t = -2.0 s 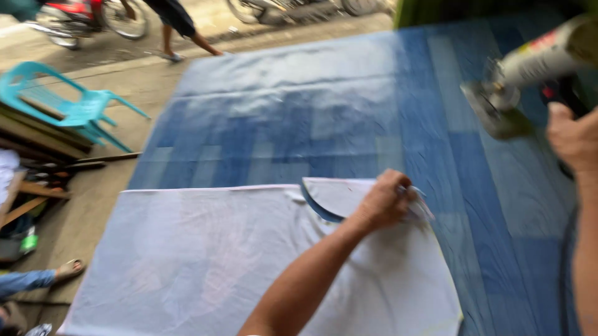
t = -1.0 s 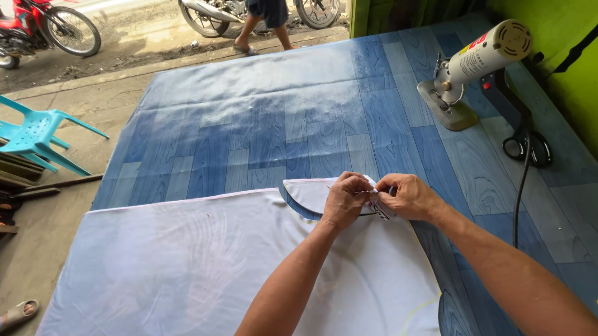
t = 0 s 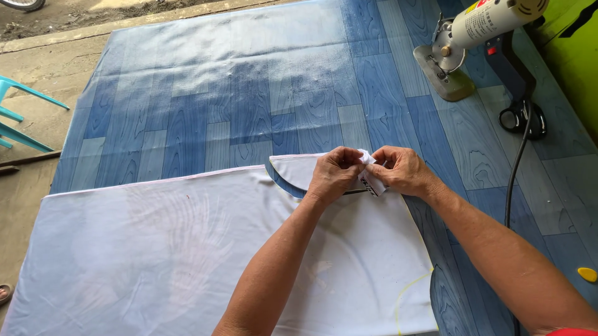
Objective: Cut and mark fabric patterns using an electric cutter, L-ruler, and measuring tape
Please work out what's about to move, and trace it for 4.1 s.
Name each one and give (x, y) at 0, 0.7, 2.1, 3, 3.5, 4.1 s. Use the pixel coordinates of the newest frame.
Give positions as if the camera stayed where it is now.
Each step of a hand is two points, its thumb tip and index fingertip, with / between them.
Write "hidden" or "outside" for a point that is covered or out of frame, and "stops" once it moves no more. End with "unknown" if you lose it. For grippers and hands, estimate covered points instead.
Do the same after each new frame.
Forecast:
white fabric offcut: (304, 172) (300, 170) (357, 183) outside outside hidden
dark grey and white fabric offcut with red trim: hidden (373, 167) (413, 158) stops
left hand: (364, 168)/(362, 156) (354, 164)/(360, 155) (321, 166)/(326, 159) (322, 253)/(332, 247) (228, 280)/(239, 275) (378, 229)/(382, 218)
right hand: (369, 171)/(368, 166) (387, 153)/(384, 158) (384, 203)/(395, 141) outside outside outside

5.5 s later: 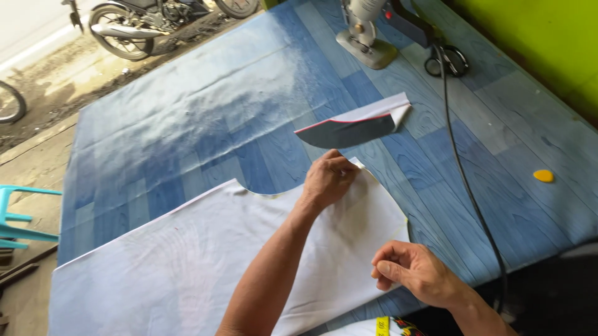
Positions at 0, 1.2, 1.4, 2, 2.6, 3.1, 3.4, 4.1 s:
large white shirt fabric panel with printed underside: (224, 266) (228, 262) (233, 263) (223, 269) (222, 272) (222, 281) (224, 281) (227, 280)
left hand: (351, 171)/(358, 172) (343, 225)/(354, 219) (340, 231)/(344, 231) (335, 230)/(335, 215) (326, 233)/(326, 232) (326, 232)/(325, 229) (329, 233)/(326, 230) (326, 228)/(326, 224)
right hand: (380, 265)/(377, 267) (381, 251)/(367, 258) (394, 220)/(394, 220) (348, 229)/(347, 232) (360, 177)/(358, 171) (354, 176)/(353, 174) (349, 177)/(348, 177) (334, 217)/(328, 208)

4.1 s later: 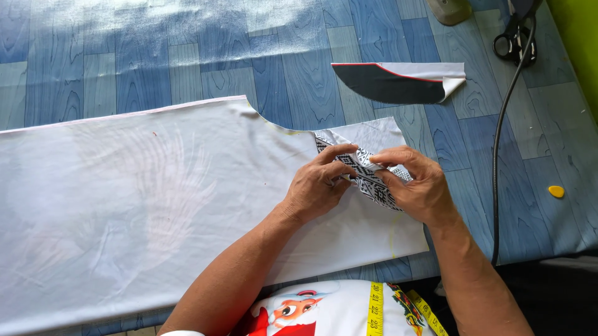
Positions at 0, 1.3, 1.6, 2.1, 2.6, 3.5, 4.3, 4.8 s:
large white shirt fabric panel with printed underside: (206, 205) (207, 201) (208, 200) (210, 200) (211, 200) (213, 201) (216, 202) (263, 185)
left hand: (349, 179)/(354, 175) (349, 177)/(354, 182) (351, 175)/(355, 180) (350, 176)/(355, 180) (351, 175)/(352, 181) (351, 176)/(348, 180) (351, 177)/(359, 174) (361, 227)/(375, 238)
right hand: (372, 170)/(373, 159) (365, 186)/(370, 161) (363, 188)/(371, 177) (368, 181)/(369, 176) (368, 184)/(370, 183) (368, 182)/(369, 179) (371, 187)/(367, 183) (419, 206)/(400, 190)

